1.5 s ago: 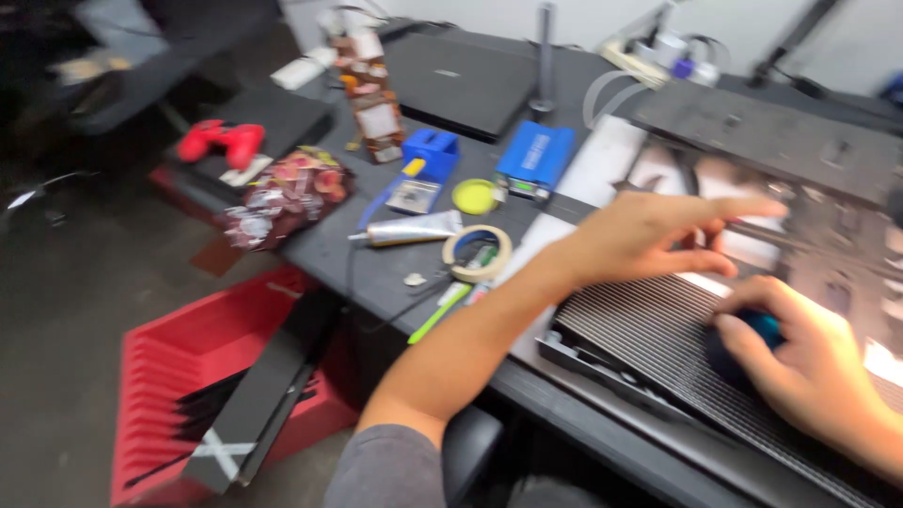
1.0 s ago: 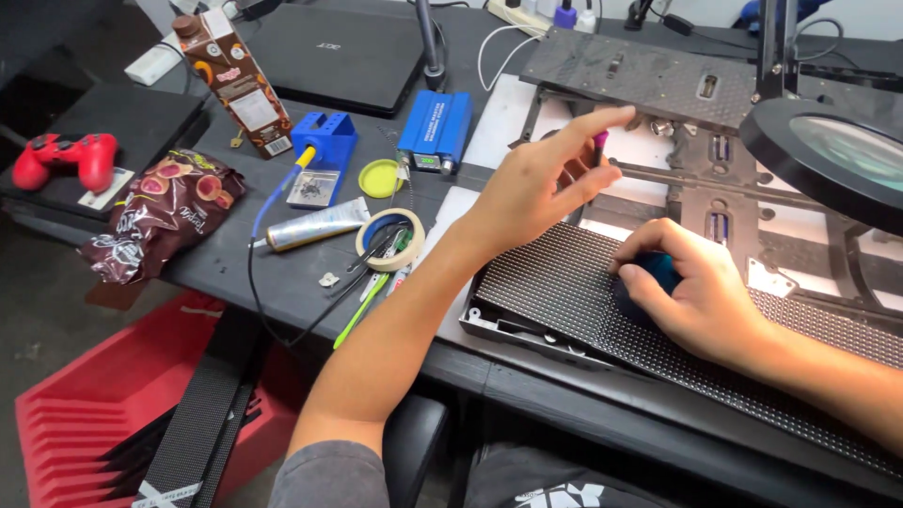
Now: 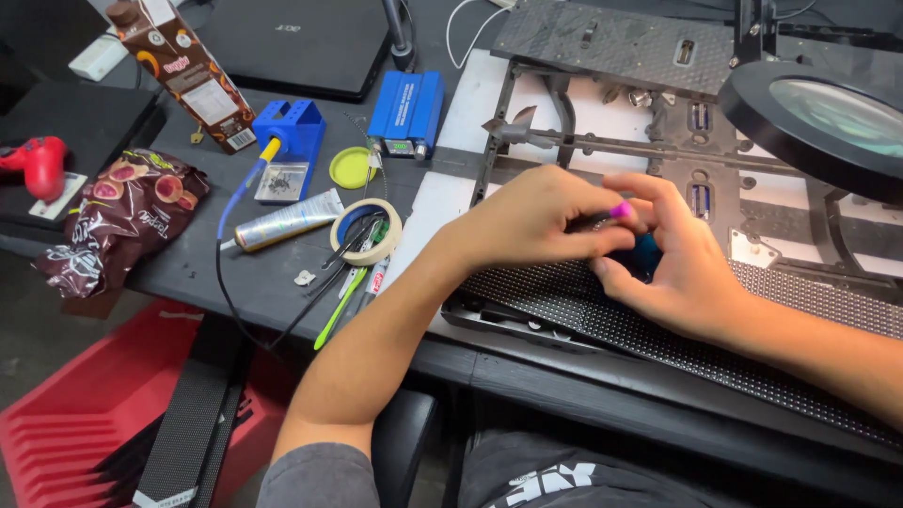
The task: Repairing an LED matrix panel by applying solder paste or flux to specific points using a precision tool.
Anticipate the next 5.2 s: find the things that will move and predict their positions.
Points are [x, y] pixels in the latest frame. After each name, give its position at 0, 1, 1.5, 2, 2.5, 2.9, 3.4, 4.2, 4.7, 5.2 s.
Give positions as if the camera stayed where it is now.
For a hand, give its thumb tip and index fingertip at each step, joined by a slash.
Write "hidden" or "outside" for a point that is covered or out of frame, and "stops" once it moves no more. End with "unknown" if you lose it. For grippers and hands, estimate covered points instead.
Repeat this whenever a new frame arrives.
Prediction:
precision screwdriver with magenta cap: [595, 219] [589, 165] [594, 178] [596, 180] [601, 199] [596, 197] [592, 195] [592, 195] [592, 183] [587, 178]
left hand: [625, 238]/[632, 237] [603, 175]/[612, 97] [604, 190]/[630, 124] [605, 191]/[633, 129] [616, 205]/[644, 154] [610, 184]/[645, 143] [616, 188]/[640, 138] [607, 183]/[636, 134] [608, 186]/[630, 132] [603, 186]/[623, 121]
right hand: [603, 261]/[611, 185] [617, 221]/[635, 198] [614, 226]/[627, 203] [615, 227]/[627, 203] [615, 227]/[638, 201] [617, 227]/[640, 196] [620, 230]/[638, 199] [615, 231]/[631, 207] stops

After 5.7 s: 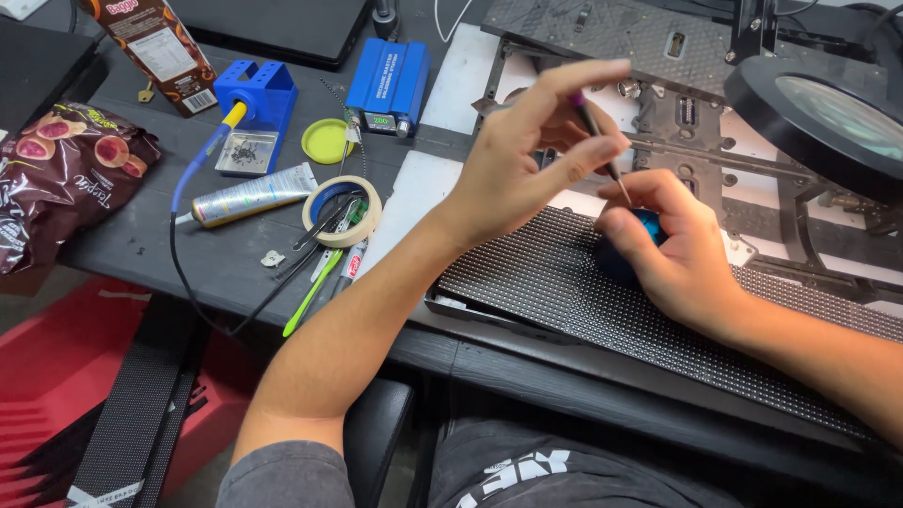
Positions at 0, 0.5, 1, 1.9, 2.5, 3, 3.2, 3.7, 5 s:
precision screwdriver with magenta cap: [600, 144] [543, 101] [505, 199] [504, 207] [509, 221] [513, 235] [507, 223] [500, 221] [505, 216]
small round dark blue container: [629, 244] [631, 248] [636, 243] [633, 244] [631, 251] [588, 238] [578, 234] [576, 234] [582, 229]
left hand: [615, 145]/[618, 64] [561, 113]/[572, 33] [515, 202]/[529, 143] [515, 222]/[527, 163] [523, 221]/[558, 178] [520, 236]/[544, 187] [519, 234]/[541, 183] [514, 233]/[532, 173] [518, 232]/[531, 178]
right hand: [612, 214]/[610, 200] [644, 220]/[614, 220] [641, 215]/[616, 219] [635, 216]/[613, 221] [629, 219]/[608, 224] [564, 217]/[555, 206] [552, 216]/[545, 207] [548, 217]/[542, 203] [555, 218]/[549, 206]

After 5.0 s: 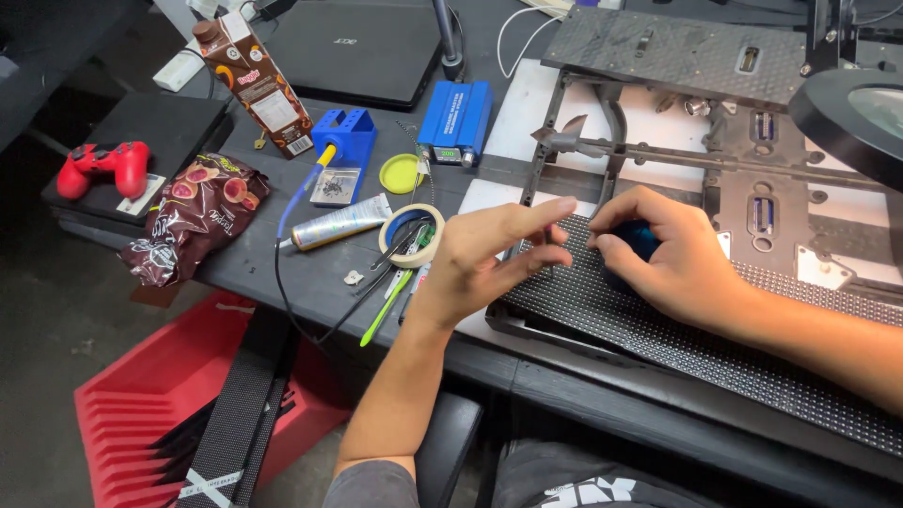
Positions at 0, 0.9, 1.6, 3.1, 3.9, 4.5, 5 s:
precision screwdriver with magenta cap: [547, 240] [533, 221] [537, 263] [573, 224] [595, 238] hidden hidden
small round dark blue container: [631, 251] [628, 253] [626, 248] [653, 223] [648, 221] [644, 222] [642, 227]
left hand: [561, 254]/[569, 205] [547, 233]/[527, 172] [553, 270]/[524, 271] [595, 251]/[571, 164] [608, 267]/[617, 196] [616, 270]/[635, 229] [617, 269]/[641, 227]
right hand: [603, 240]/[597, 229] [594, 250]/[593, 229] [603, 245]/[596, 229] [621, 208]/[627, 203] [615, 220]/[621, 208] [605, 221]/[614, 215] [607, 231]/[609, 220]

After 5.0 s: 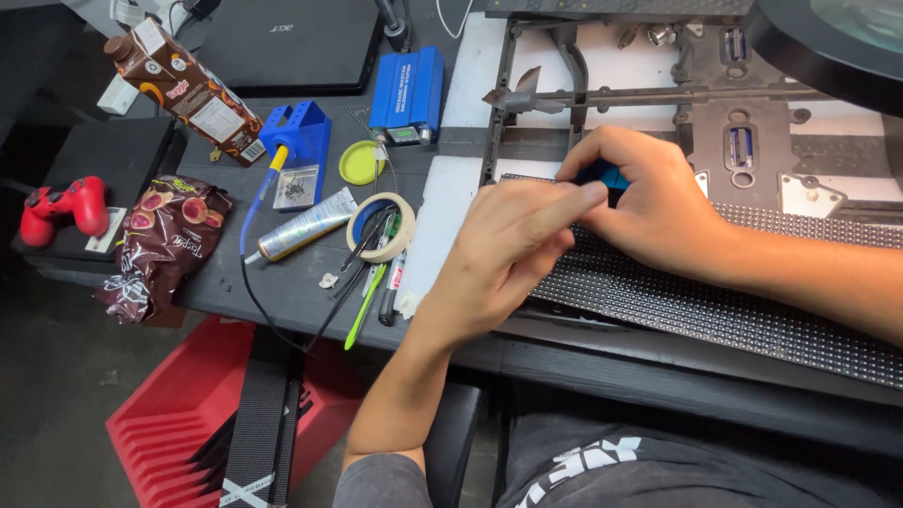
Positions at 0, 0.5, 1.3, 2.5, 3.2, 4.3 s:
precision screwdriver with magenta cap: hidden hidden hidden hidden [503, 200] [379, 191]
small round dark blue container: [602, 183] [600, 184] [601, 188] [602, 189] [596, 201] [609, 199]
left hand: [571, 240]/[587, 191] [572, 243]/[590, 208] [569, 242]/[575, 193] [561, 241]/[574, 199] [499, 213]/[459, 187] [395, 197]/[396, 163]
right hand: [566, 193]/[567, 181] [554, 211]/[568, 182] [557, 206]/[565, 188] [559, 208]/[567, 187] [546, 221]/[548, 192] [613, 142]/[590, 143]

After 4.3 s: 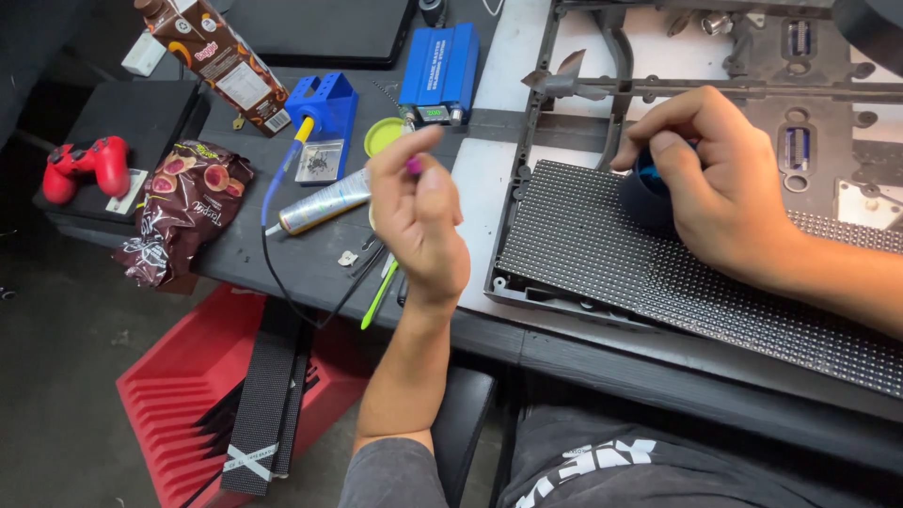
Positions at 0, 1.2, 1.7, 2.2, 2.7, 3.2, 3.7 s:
precision screwdriver with magenta cap: [416, 168] [485, 242] [484, 240] [633, 230] [661, 210] hidden hidden
small round dark blue container: [655, 193] [659, 178] [665, 171] [664, 159] [674, 153] stops
long black LED matrix panel: [741, 272] [743, 271] [741, 270] [763, 282] stops
left hand: [433, 176]/[436, 140] [536, 259]/[534, 217] [535, 251]/[527, 221] [678, 241]/[664, 223] [685, 221]/[713, 165] [705, 225]/[738, 166] [696, 227]/[762, 183]
right hand: [665, 133]/[641, 133] [673, 112]/[650, 114] [672, 110]/[653, 111] [639, 137]/[630, 128] [641, 140]/[634, 134] [648, 136]/[636, 129] [649, 133]/[637, 131]

